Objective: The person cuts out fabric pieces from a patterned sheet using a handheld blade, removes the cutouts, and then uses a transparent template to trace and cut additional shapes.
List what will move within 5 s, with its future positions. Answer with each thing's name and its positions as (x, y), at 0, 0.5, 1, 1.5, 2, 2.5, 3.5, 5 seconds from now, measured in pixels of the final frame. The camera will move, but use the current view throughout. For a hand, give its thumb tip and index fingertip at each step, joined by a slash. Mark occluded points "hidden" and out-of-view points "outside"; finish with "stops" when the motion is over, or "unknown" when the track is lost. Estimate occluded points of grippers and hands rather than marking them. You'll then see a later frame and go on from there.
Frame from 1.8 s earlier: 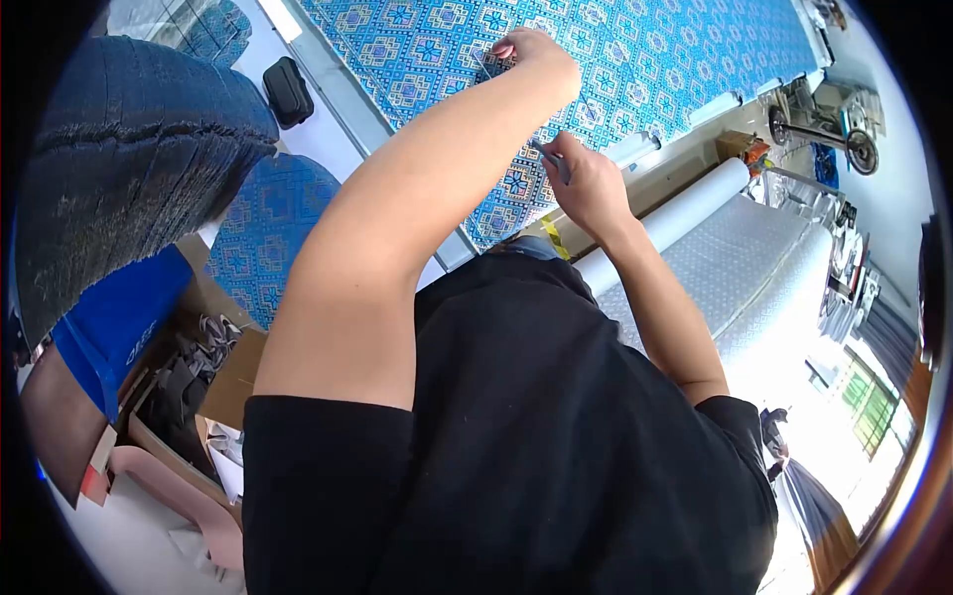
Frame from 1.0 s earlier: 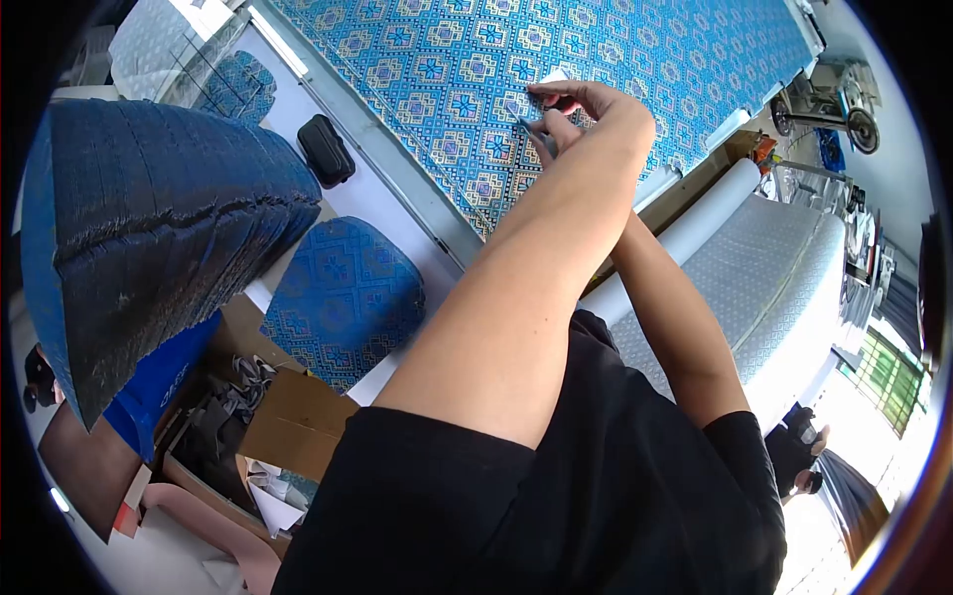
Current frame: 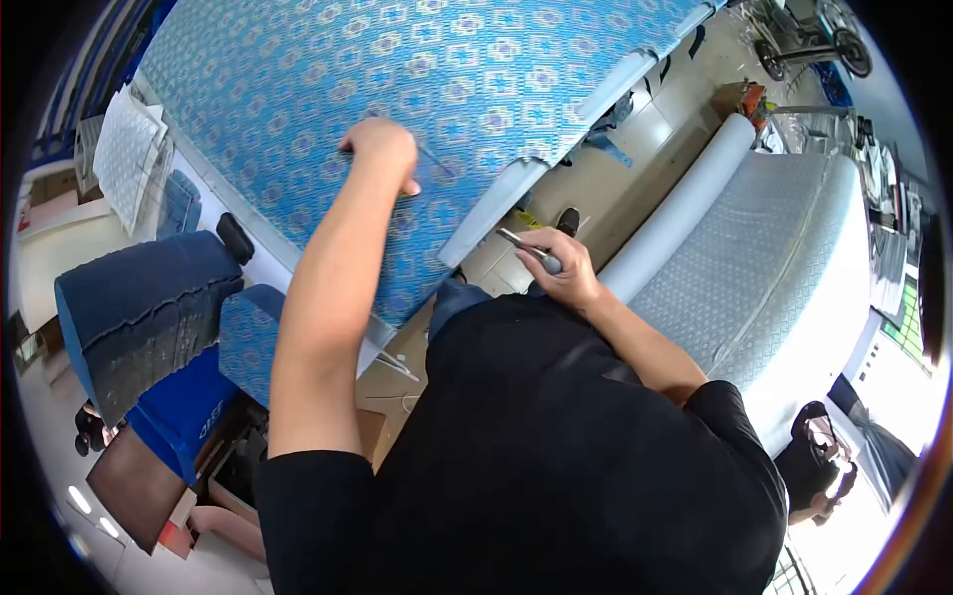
gray utility knife: (532, 251) (694, 181) (691, 130) (638, 11) (603, 1) stops
transparent template: (421, 152) (403, 146) (539, 21) stops
left hand: (413, 194)/(384, 159) (402, 195)/(366, 150) (533, 110)/(497, 80) (539, 47)/(484, 25) (551, 73)/(510, 55) (554, 75)/(521, 55) stops
right hand: (519, 253)/(523, 241) (685, 184)/(691, 175) (684, 138)/(684, 128) (636, 31)/(630, 16) (608, 33)/(594, 7) (609, 36)/(608, 15) stops

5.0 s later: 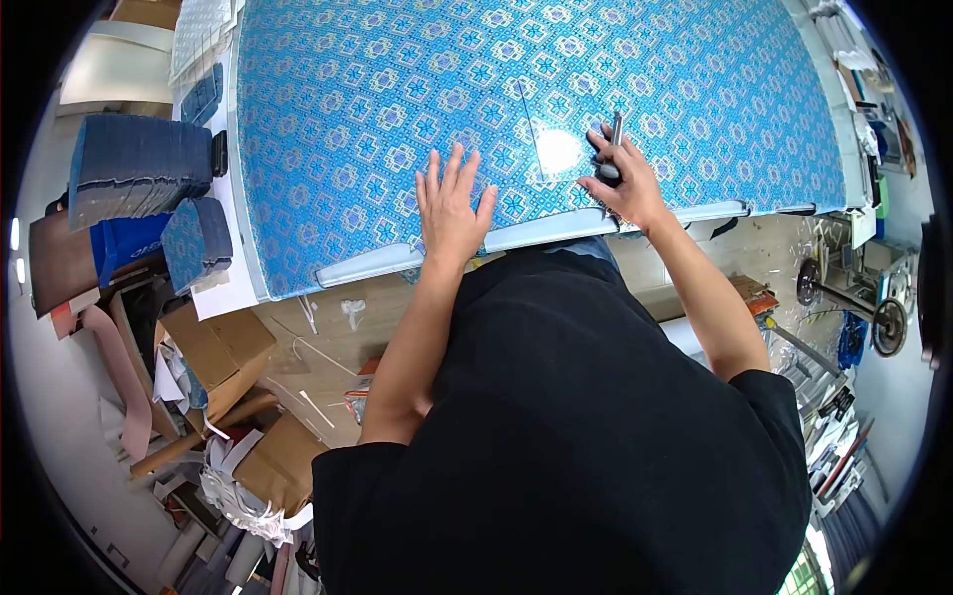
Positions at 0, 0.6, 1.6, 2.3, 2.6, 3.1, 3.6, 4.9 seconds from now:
gray utility knife: (614, 146) (613, 146) (614, 148) (615, 146) (651, 175) (630, 172) (620, 182) (612, 183)
right hand: (584, 183)/(600, 158) (583, 183)/(601, 161) (585, 183)/(600, 160) (585, 183)/(601, 159) (624, 168)/(634, 168) (623, 181)/(628, 167) (613, 188)/(619, 176) (607, 181)/(614, 177)

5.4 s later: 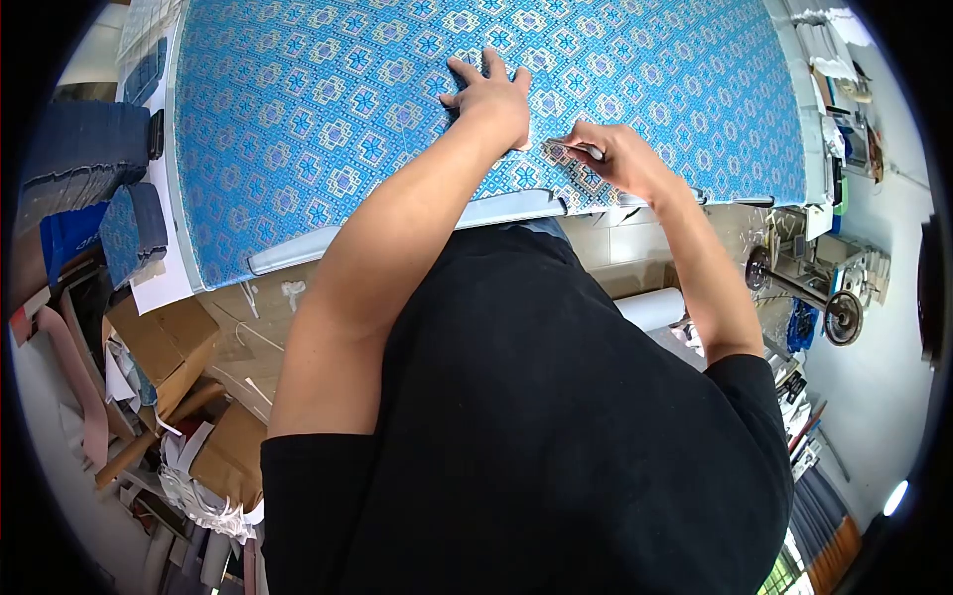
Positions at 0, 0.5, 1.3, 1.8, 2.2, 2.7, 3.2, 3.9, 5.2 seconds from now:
gray utility knife: (576, 147) (573, 144) (576, 64) (551, 62) (542, 58) (547, 55) (556, 37) (542, 37) (590, 56)
transparent template: (491, 105) (490, 106) (488, 106) (490, 106) (492, 106) (487, 105) (475, 102) stops
right hand: (577, 155)/(571, 141) (572, 152)/(565, 141) (562, 64)/(575, 57) (537, 60)/(552, 58) (528, 57)/(546, 56) (537, 52)/(552, 49) (557, 47)/(549, 38) (551, 46)/(541, 41) (586, 65)/(580, 53)

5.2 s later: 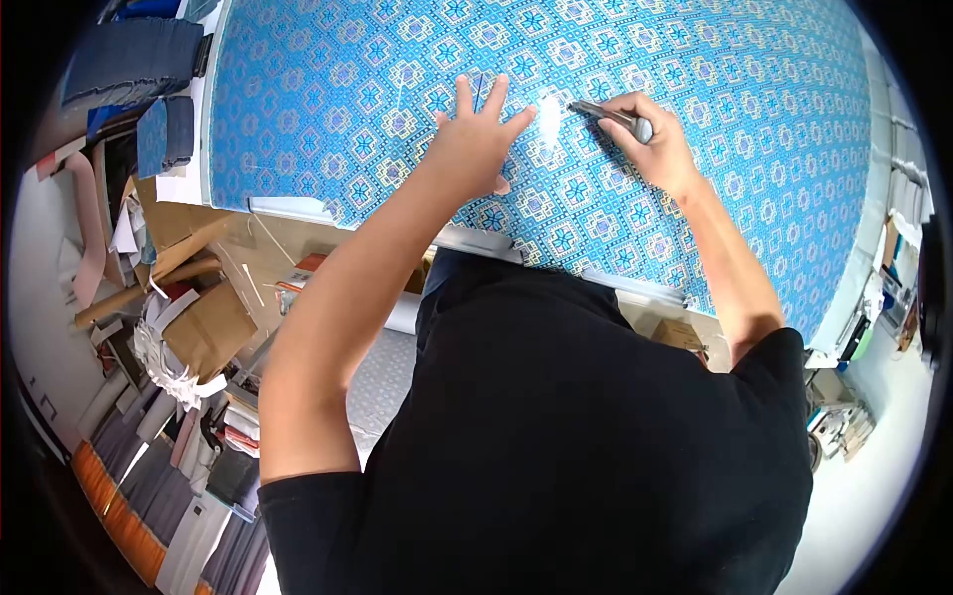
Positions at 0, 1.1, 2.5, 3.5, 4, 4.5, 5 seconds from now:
gray utility knife: (612, 119) (540, 229) (557, 211) (575, 106) (581, 107) (569, 82) (560, 80)
left hand: (499, 184)/(534, 111) (528, 169)/(544, 96) (527, 155)/(538, 92) (525, 158)/(540, 95) (519, 171)/(524, 93) (522, 177)/(507, 95) (521, 176)/(508, 93)
right hand: (602, 128)/(603, 112) (531, 222)/(547, 221) (543, 202)/(559, 206) (565, 112)/(574, 100) (574, 114)/(575, 100) (560, 92)/(562, 78) (559, 88)/(555, 74)

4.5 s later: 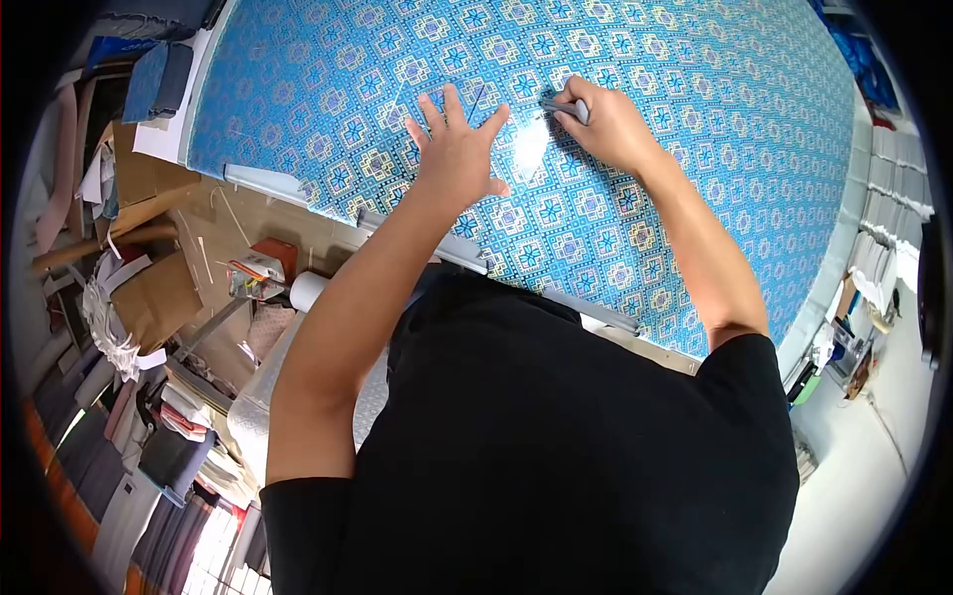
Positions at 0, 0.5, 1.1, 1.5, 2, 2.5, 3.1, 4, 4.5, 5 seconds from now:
gray utility knife: (566, 109) (558, 105) (434, 60) (419, 56) (486, 26) (518, 218) (507, 219) (474, 218) (455, 209) (414, 188)
left hand: (501, 190)/(504, 109) (501, 188)/(505, 108) (498, 188)/(501, 109) (499, 190)/(501, 109) (498, 188)/(463, 109) (474, 195)/(471, 112) (468, 192)/(472, 106) (450, 185)/(469, 109) (431, 152)/(444, 99) (395, 142)/(442, 87)
right hand: (556, 116)/(561, 103) (555, 112)/(555, 98) (434, 67)/(427, 57) (414, 67)/(411, 56) (475, 47)/(474, 32) (519, 227)/(508, 221) (512, 225)/(503, 219) (470, 221)/(458, 203) (457, 216)/(454, 203) (413, 192)/(409, 182)

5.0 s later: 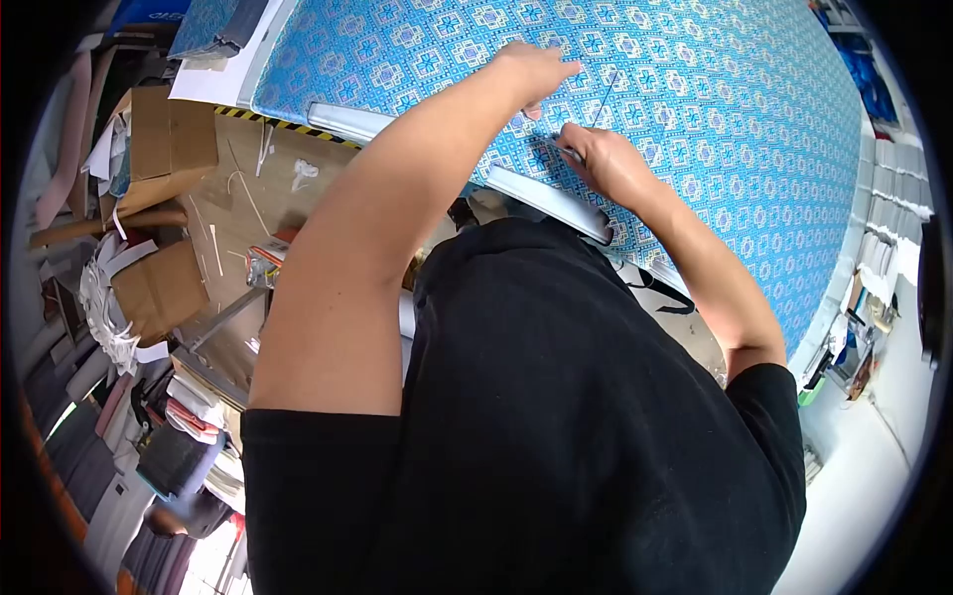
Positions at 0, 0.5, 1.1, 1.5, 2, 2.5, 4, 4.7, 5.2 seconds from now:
gray utility knife: (566, 147) (527, 125) (533, 141) (514, 144) (528, 108) (548, 67) (742, 230) (756, 248) (756, 251)
transparent template: (599, 115) (597, 119) (598, 116) (591, 131) (593, 130) (601, 123) (753, 197) (776, 221) (778, 224)
left hand: (524, 108)/(576, 65) (535, 89)/(577, 70) (555, 92)/(581, 75) (532, 112)/(567, 100) (547, 110)/(567, 101) (552, 110)/(567, 103) (580, 91)/(577, 53) stops
right hand: (563, 151)/(563, 141) (524, 133)/(520, 121) (526, 145)/(532, 134) (508, 143)/(520, 141) (522, 101)/(534, 107) (542, 63)/(556, 66) (735, 223)/(750, 217) (749, 246)/(762, 242) (752, 245)/(767, 244)

